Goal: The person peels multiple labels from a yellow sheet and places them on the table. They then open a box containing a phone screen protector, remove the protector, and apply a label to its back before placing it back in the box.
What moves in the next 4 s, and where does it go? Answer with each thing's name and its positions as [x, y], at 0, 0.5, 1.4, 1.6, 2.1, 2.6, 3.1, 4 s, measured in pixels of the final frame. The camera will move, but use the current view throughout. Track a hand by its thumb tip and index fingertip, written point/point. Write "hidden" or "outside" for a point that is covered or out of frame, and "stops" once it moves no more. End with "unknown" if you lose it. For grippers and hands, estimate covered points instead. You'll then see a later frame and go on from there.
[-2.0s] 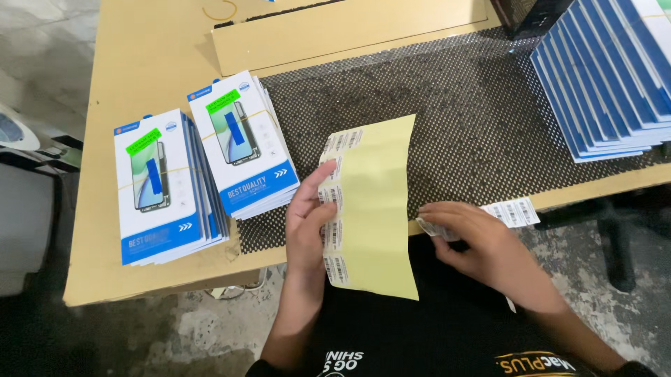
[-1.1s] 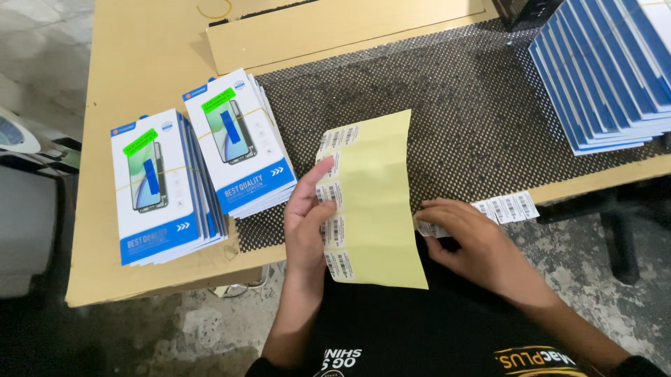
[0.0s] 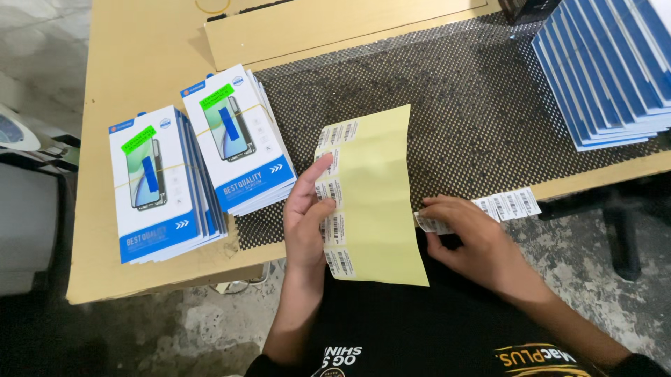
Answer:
yellow label sheet: [369, 199] [369, 199] [379, 189] [384, 202] [393, 219] [395, 238] [394, 226] [353, 237]
white barcode label: [349, 131] [350, 131] [353, 133] [365, 138] [371, 160] [382, 190] [406, 166] [411, 226]
left hand: [332, 204]/[326, 153] [332, 204]/[327, 154] [345, 192]/[340, 164] [353, 199]/[342, 160] [366, 210]/[368, 181] [365, 213]/[383, 208] [361, 217]/[383, 217] [322, 225]/[338, 202]
right hand: [425, 235]/[419, 211] [426, 236]/[421, 213] [475, 230]/[474, 228] [426, 203]/[423, 196] [378, 183]/[377, 159] [389, 195]/[385, 196] [398, 174]/[398, 177] [411, 235]/[405, 218]

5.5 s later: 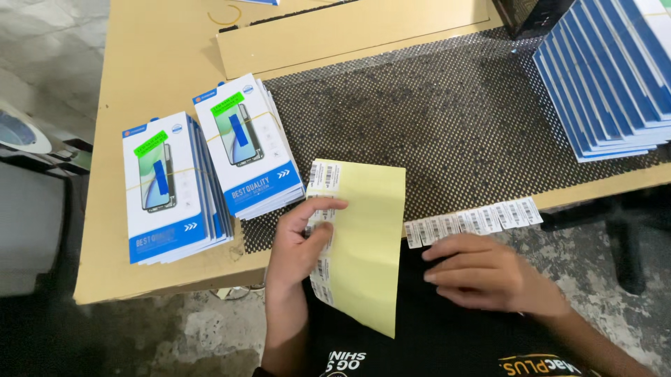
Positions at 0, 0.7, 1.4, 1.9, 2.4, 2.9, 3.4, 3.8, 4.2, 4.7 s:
yellow label sheet: [356, 241] [396, 181] [441, 84] [454, 70] [404, 101] [346, 76] [346, 56] [336, 31] stops
left hand: [326, 224]/[343, 205] [358, 204]/[329, 153] [382, 229]/[373, 170] [385, 229]/[386, 183] [387, 229]/[391, 190] [385, 231]/[392, 200] [381, 233]/[382, 198] [374, 232]/[379, 207] [259, 246]/[218, 226] [241, 219]/[191, 188]
right hand: [435, 293]/[428, 280] [425, 225]/[420, 200] [502, 116]/[490, 99] [508, 64]/[492, 70] [463, 61]/[451, 78] [377, 52]/[374, 48] [323, 107]/[327, 79] [305, 88]/[314, 58] [286, 142]/[281, 114] [228, 185]/[244, 145]

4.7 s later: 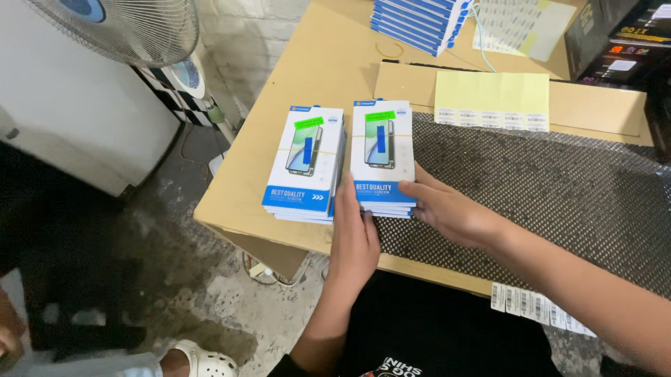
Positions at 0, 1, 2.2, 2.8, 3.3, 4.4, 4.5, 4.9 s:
white and blue box with green sticker: [383, 150] [378, 151] [408, 148] [502, 199] [484, 232] [484, 270] [487, 278] [495, 296]
stack of plain white and blue boxes: [383, 158] [377, 159] [406, 156] [509, 190] [507, 208] [535, 286] [538, 294] [544, 322]
yellow rubber band: [382, 135] [378, 138] [404, 131] [501, 194] [481, 235] [509, 285] [512, 289] [628, 262]
left hand: [365, 212]/[344, 171] [378, 218]/[346, 176] [399, 221]/[371, 182] [493, 249]/[449, 175] [491, 240]/[450, 178] [489, 277]/[527, 259] [489, 282]/[524, 263] [490, 299]/[526, 293]
right hand: [391, 180]/[400, 156] [391, 182]/[408, 160] [433, 178]/[429, 147] [514, 256]/[532, 200] [484, 270]/[507, 222] [550, 282]/[582, 260] [552, 289]/[593, 277] [663, 255]/outside

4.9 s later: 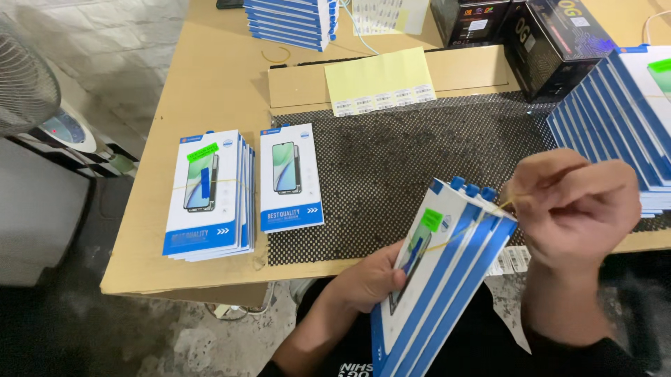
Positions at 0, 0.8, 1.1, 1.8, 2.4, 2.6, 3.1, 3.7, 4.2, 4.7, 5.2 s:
white and blue box with green sticker: [419, 267] [389, 254] [353, 191] [296, 159] [270, 162] [267, 163] [267, 163] [268, 164] [277, 161] [358, 150] [425, 188]
stack of plain white and blue boxes: [456, 281] [427, 265] [356, 187] [302, 166] [275, 169] [273, 170] [271, 171] [272, 171] [280, 168] stops
yellow rubber band: [505, 204] [367, 221] [327, 185] [268, 144] [249, 145] [246, 146] [247, 146] [250, 145] [255, 144] [330, 132] [401, 169]
left hand: [404, 278]/[440, 257] [374, 265]/[404, 240] [354, 209]/[316, 166] [314, 212]/[258, 172] [274, 208]/[229, 189] [273, 207]/[228, 188] [267, 210]/[239, 189] [268, 210]/[233, 188] [291, 213]/[247, 187] [295, 216]/[271, 192] [309, 254]/[291, 222]
right hand: [513, 196]/[552, 201] [469, 206]/[453, 187] [380, 257]/[396, 184] [333, 185]/[326, 154] [291, 197]/[308, 163] [268, 200]/[296, 167] [276, 214]/[292, 165] [280, 217]/[292, 166] [301, 196]/[307, 173] [402, 191]/[383, 164] [464, 241]/[460, 190]

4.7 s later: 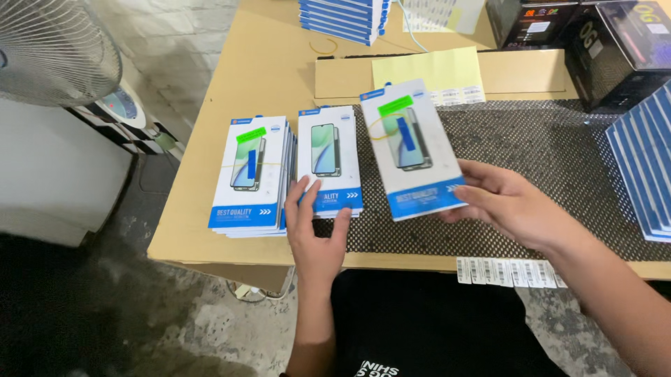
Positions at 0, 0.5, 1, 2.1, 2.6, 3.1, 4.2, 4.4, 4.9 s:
white and blue box with green sticker: [412, 149] [476, 194] [444, 190] stops
yellow rubber band: [385, 128] [452, 173] [424, 171] [423, 170] [424, 169] [434, 138] hidden hidden hidden
black Sunshine insert sheet: hidden hidden hidden hidden hidden [441, 194] [442, 192] [452, 187] [519, 182]
left hand: [344, 209]/[321, 183] [353, 249]/[338, 215] [416, 267]/[412, 247] [436, 249]/[434, 220] [435, 249]/[413, 190] [436, 251]/[434, 229] [434, 249]/[425, 229] [434, 251]/[426, 223] [434, 246]/[427, 224]
right hand: [456, 195]/[436, 166] [515, 254]/[514, 200] [479, 236]/[462, 225] [467, 253]/[455, 225] [474, 250]/[465, 217] [498, 170]/[506, 110] [443, 151]/[444, 142] [469, 147]/[468, 137] [541, 231]/[540, 223]

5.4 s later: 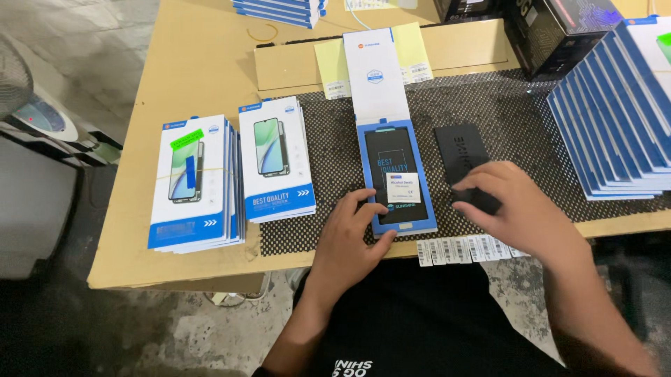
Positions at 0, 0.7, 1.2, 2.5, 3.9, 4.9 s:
small white card: [403, 187] [410, 192] [468, 174] [468, 178] [468, 178] hidden
black phone screen: [395, 175] [395, 175] [395, 175] [396, 176] [403, 169] [418, 182]
clear printed protective film: [395, 175] [395, 175] [395, 175] [396, 176] [403, 169] [421, 221]
left hand: [391, 232]/[383, 213] [392, 231]/[386, 213] [392, 231]/[384, 211] [392, 234]/[384, 213] [394, 231]/[392, 214] [354, 205]/[345, 194]
right hand: [456, 211]/[455, 192] [421, 193]/[423, 170] [482, 193]/[479, 187] [401, 126]/[405, 127] [430, 121]/[441, 122] [480, 245]/[478, 238]

